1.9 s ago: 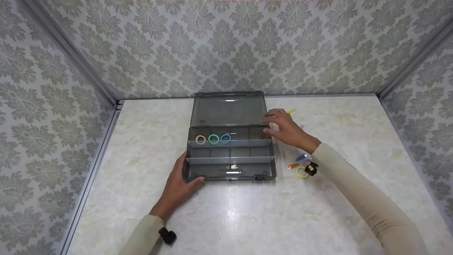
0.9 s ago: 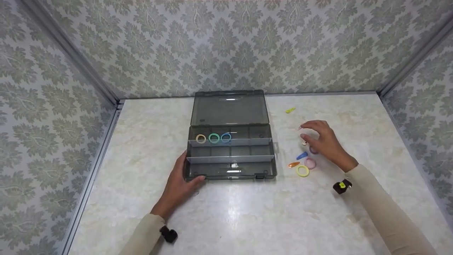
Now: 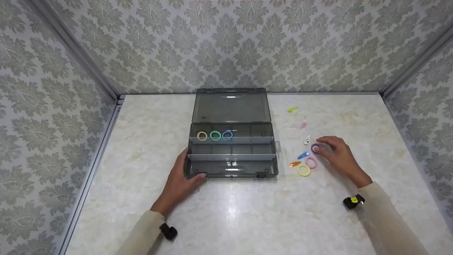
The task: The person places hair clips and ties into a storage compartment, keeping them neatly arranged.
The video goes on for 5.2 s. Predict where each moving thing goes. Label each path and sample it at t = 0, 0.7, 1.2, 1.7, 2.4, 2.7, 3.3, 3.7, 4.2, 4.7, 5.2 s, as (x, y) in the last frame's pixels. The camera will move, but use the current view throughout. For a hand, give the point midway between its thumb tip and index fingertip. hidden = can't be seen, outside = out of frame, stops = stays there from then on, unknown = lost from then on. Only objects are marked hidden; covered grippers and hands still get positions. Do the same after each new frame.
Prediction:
purple hair tie: (316, 148) (316, 148) (316, 148) (316, 149) (317, 149) (317, 147) (312, 140) (304, 134) (287, 129) (278, 127) (267, 128)
right hand: (311, 144) (310, 146) (309, 147) (310, 147) (311, 147) (311, 145) (307, 139) (298, 132) (281, 129) (272, 127) (261, 128)

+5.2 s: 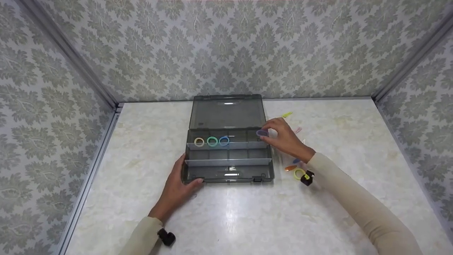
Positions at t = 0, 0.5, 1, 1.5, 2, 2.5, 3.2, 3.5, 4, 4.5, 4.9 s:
purple hair tie: (263, 133) (253, 134) (245, 134) (238, 134) (235, 138) stops
right hand: (257, 134) (248, 135) (240, 135) (233, 136) (230, 137) (230, 137) (242, 132) (254, 128) (274, 123) (288, 128) (296, 142)

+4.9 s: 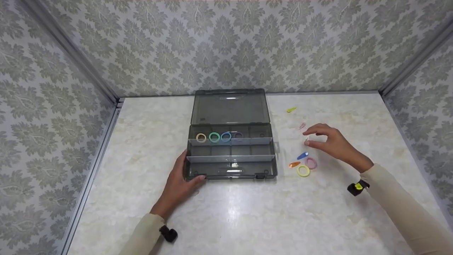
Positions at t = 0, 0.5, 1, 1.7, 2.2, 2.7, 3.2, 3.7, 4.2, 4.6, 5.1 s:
pink hair tie: (311, 163) (311, 163) (311, 163) (311, 162) (312, 161) (312, 153) (305, 140) (292, 136) (280, 133) (273, 131) (263, 129)
right hand: (300, 138) (302, 153) (305, 162) (306, 163) (306, 163) (306, 153) (300, 140) (287, 137) (276, 134) (268, 132) (258, 131)

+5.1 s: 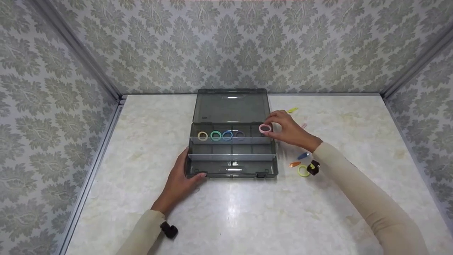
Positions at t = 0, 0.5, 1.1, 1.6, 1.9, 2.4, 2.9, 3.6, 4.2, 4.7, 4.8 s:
pink hair tie: (265, 128) (257, 128) (254, 130) (252, 133) stops
right hand: (260, 130) (253, 129) (249, 131) (248, 134) (246, 133) (254, 128) (261, 130) (272, 137) (285, 143) (290, 155) (291, 157)

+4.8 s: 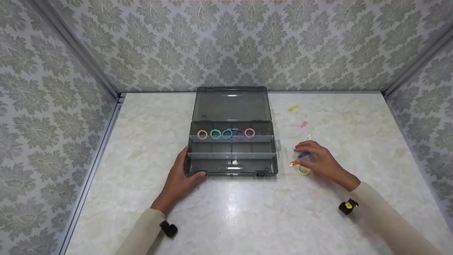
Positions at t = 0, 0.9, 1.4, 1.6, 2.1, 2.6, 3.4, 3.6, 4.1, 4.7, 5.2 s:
yellow hair tie: (304, 169) (304, 169) (304, 169) (304, 169) (304, 169) (304, 168) (304, 167) (304, 167) (305, 165) (302, 155) (298, 143)
right hand: (291, 156) (297, 166) (297, 168) (297, 169) (298, 169) (299, 168) (299, 167) (299, 167) (299, 166) (296, 156) (292, 144)

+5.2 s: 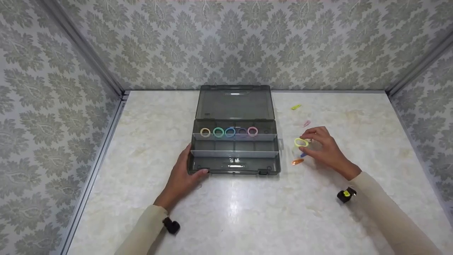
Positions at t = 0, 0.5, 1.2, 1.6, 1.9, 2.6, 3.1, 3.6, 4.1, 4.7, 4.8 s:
yellow hair tie: (301, 142) (295, 130) (282, 127) (276, 127) (273, 126) (266, 127) (265, 130) stops
right hand: (295, 143) (289, 131) (276, 128) (271, 128) (267, 128) (261, 128) (260, 129) (267, 122) (280, 115) (293, 112) (295, 114)

